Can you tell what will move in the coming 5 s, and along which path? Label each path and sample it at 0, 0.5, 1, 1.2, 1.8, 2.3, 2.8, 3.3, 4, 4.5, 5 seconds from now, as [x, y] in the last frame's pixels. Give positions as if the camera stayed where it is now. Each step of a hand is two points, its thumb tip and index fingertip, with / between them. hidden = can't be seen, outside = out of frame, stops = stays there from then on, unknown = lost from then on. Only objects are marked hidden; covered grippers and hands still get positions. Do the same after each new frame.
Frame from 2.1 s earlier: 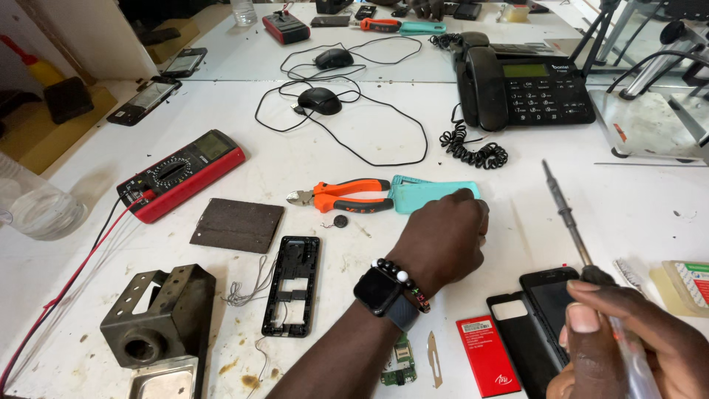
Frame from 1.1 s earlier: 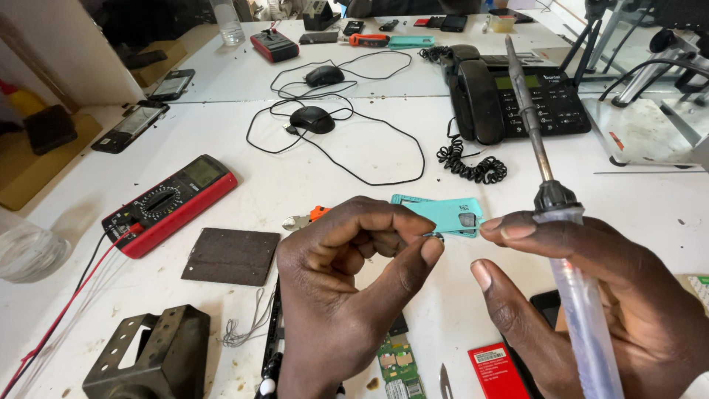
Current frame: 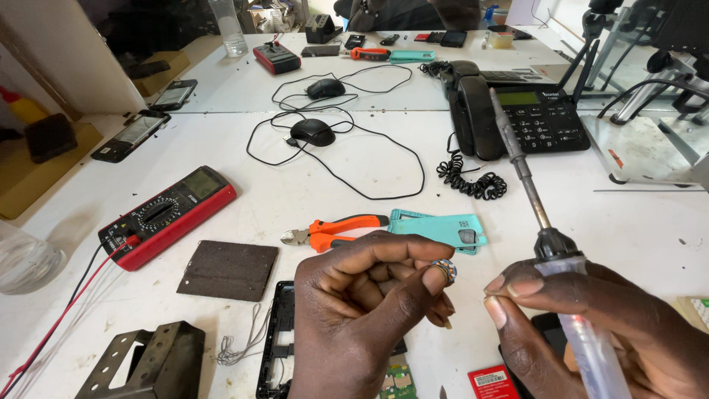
soldering iron with clear handle: [556, 248] [533, 245] [536, 241] [541, 243] [532, 241] [572, 228] [569, 228] [548, 241] [543, 246] [533, 239] [571, 234]
small round component with thin wires: [445, 270] [441, 269] [452, 275] [455, 276] [444, 272] [460, 285] [455, 287] [459, 288] [453, 279] [454, 287] [441, 270]
left hand: [446, 275]/[448, 255] [441, 270]/[442, 258] [453, 279]/[452, 267] [452, 280]/[456, 264] [444, 276]/[442, 261] [453, 286]/[463, 279] [448, 284]/[458, 277] [448, 286]/[462, 273] [444, 277]/[455, 266] [450, 286]/[452, 274] [437, 269]/[438, 257]
right hand: [502, 321]/[519, 283] [498, 332]/[504, 275] [480, 299]/[517, 271] [483, 295]/[523, 274] [477, 297]/[509, 266] [512, 273]/[546, 260] [501, 295]/[544, 262] [487, 290]/[520, 274] [487, 305]/[518, 282] [472, 282]/[503, 269] [493, 300]/[544, 268]

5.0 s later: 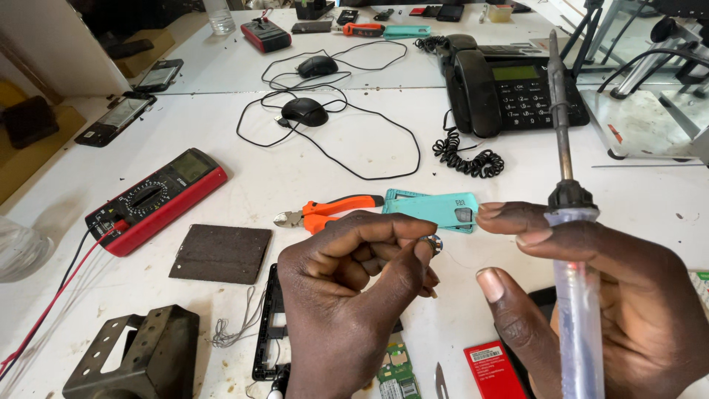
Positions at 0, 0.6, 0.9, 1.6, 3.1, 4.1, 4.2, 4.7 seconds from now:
soldering iron with clear handle: [571, 202] [521, 215] [514, 212] [491, 214] [491, 214] [438, 244] [433, 246] [425, 252]
small round component with thin wires: [434, 244] [444, 251] [434, 240] [356, 213] [402, 262] [400, 327] [394, 333] hidden
left hand: [430, 243]/[431, 231] [439, 248]/[440, 242] [426, 241]/[429, 236] [345, 215]/[356, 205] [400, 254]/[401, 255] [361, 305]/[366, 290] [360, 312]/[365, 299] [363, 317]/[370, 296]
right hand: [487, 273]/[541, 238] [455, 273]/[490, 251] [454, 273]/[487, 251] [448, 264]/[462, 246] [440, 275]/[467, 250] [405, 317]/[419, 285] [403, 314]/[416, 287] [397, 320]/[404, 295]

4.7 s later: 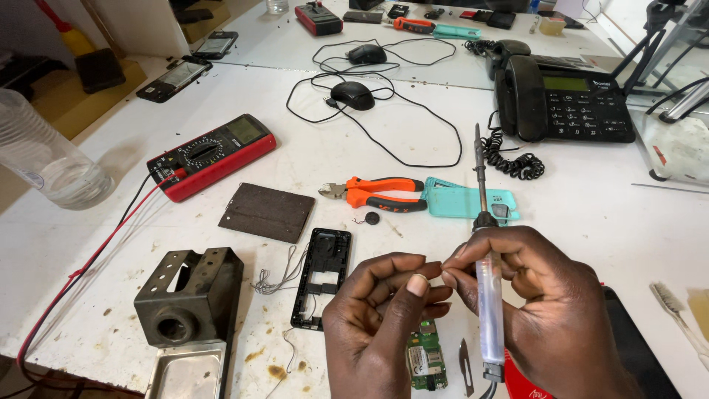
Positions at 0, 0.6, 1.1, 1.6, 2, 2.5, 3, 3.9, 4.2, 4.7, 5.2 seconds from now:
soldering iron with clear handle: [485, 225] [476, 230] [483, 230] [476, 252] [462, 267] [445, 266] [416, 274] [417, 273] [419, 272] [469, 265] [476, 289]
tangled solder wire: [278, 278] [278, 278] [278, 278] [278, 278] [278, 278] [278, 278] [278, 278] [298, 263] [308, 289] [321, 266] [313, 258]
left hand: [420, 275]/[422, 262] [398, 280]/[413, 261] [389, 274]/[396, 254] [370, 307]/[373, 292] [360, 309]/[370, 292] [355, 300]/[369, 282] [355, 329]/[365, 308] [287, 315]/[299, 300] [288, 307]/[295, 305] [297, 269]/[294, 269] [285, 267]/[282, 265]
right hand: [449, 283]/[461, 261] [442, 295]/[452, 266] [444, 293]/[460, 267] [434, 314]/[453, 294] [418, 318]/[443, 303] [400, 310]/[431, 303] [390, 329]/[409, 312] [386, 332]/[402, 316] [389, 331]/[405, 316] [420, 302]/[443, 302] [423, 344]/[459, 331]

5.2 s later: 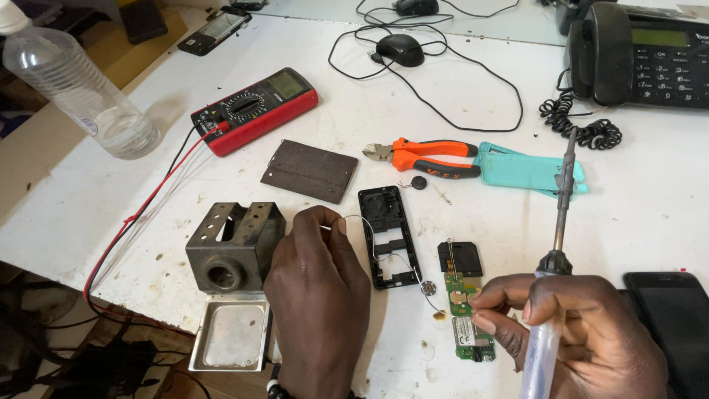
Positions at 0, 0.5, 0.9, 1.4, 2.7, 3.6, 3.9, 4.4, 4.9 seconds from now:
soldering iron with clear handle: [554, 265] [541, 268] [505, 281] [498, 279] [494, 274] [497, 273] [493, 269] [503, 271] [510, 271]
small round component with thin wires: [429, 288] [429, 288] [429, 288] [429, 288] hidden [436, 318] [434, 317] [432, 316] [434, 309]
tangled solder wire: [360, 222] [323, 272] [305, 272] [303, 270] [306, 270] stops
left hand: [336, 227]/[332, 226] [435, 317]/[451, 311] [401, 282]/[407, 271] [389, 282]/[397, 265] [433, 311]/[441, 303] [418, 305]/[420, 300] [425, 302]/[426, 300] [387, 299]/[423, 277] [406, 304]/[410, 310]
right hand: [484, 319]/[531, 308] [482, 314]/[505, 322] [464, 340]/[489, 333] [462, 337]/[481, 338] [444, 325]/[473, 329] [441, 326]/[475, 326] [436, 323]/[472, 320] [439, 315]/[478, 318] [444, 312]/[482, 317]

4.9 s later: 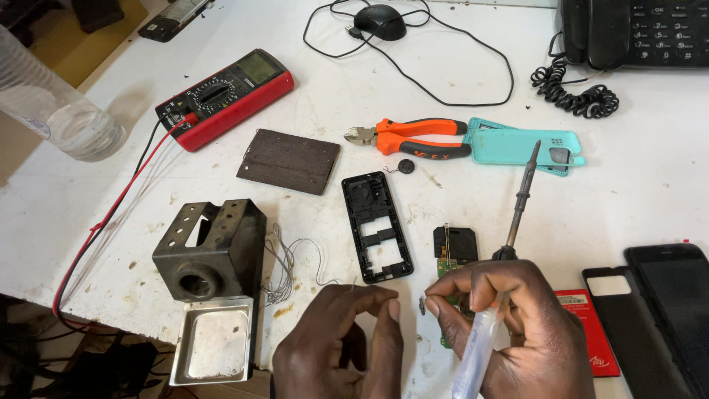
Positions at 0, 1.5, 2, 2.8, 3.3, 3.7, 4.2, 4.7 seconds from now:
soldering iron with clear handle: [504, 257] [510, 241] [507, 243] [571, 121] [618, 105] [617, 112] [625, 109] [605, 113]
small round component with thin wires: [422, 306] hidden hidden hidden hidden [522, 206] [525, 196] [511, 197]
tangled solder wire: [285, 267] [293, 266] [294, 268] [318, 240] [381, 159] [395, 147] [421, 149] [473, 124]
left hand: [391, 302]/[396, 307] [434, 294]/[431, 294] [434, 301]/[432, 296] [458, 210]/[463, 217] [507, 181]/[502, 187] [498, 153]/[488, 106] [479, 135]/[478, 132] [490, 135]/[488, 135]
right hand: [434, 306]/[475, 309] [445, 298]/[481, 298] [444, 303]/[478, 304] [488, 207]/[530, 190] [528, 172]/[573, 157] [533, 173]/[573, 163] [538, 168]/[576, 162] [522, 174]/[565, 165]

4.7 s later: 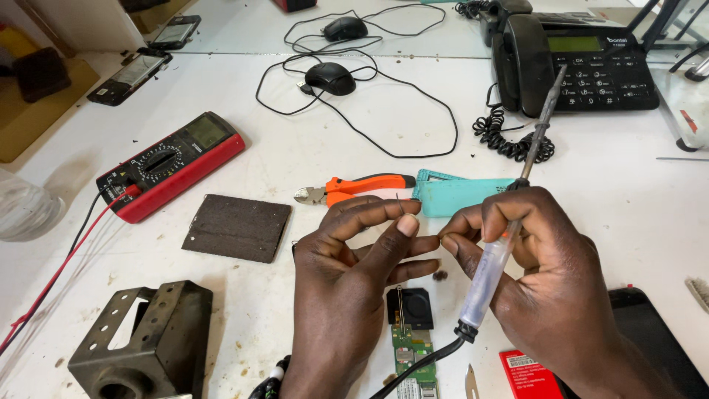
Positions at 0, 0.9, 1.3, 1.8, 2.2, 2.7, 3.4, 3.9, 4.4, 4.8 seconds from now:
soldering iron with clear handle: [517, 188] [512, 200] [513, 201] [531, 197] [526, 198] [519, 202] [560, 202] [564, 212] [565, 211] [515, 252]
small round component with thin wires: [440, 275] hidden hidden [443, 267] hidden hidden hidden hidden hidden [389, 250]
tangled solder wire: [397, 202] [414, 215] [413, 215] [406, 211] [331, 219] [335, 219] [339, 234] [347, 234] [380, 208] [346, 198]
left hand: [411, 216]/[415, 209] [428, 232]/[432, 221] [424, 233]/[431, 220] [419, 227]/[421, 216] [422, 228]/[427, 217] [422, 234]/[427, 220] [446, 250]/[437, 228] [434, 236]/[456, 250] [396, 218]/[403, 228] [355, 202]/[361, 209]
right hand: [452, 246]/[488, 239] [448, 261]/[481, 252] [447, 263]/[480, 255] [456, 250]/[496, 249] [456, 255]/[489, 252] [450, 261]/[483, 253] [468, 251]/[516, 244] [469, 262]/[519, 263] [474, 285]/[514, 254] [547, 320]/[499, 214]

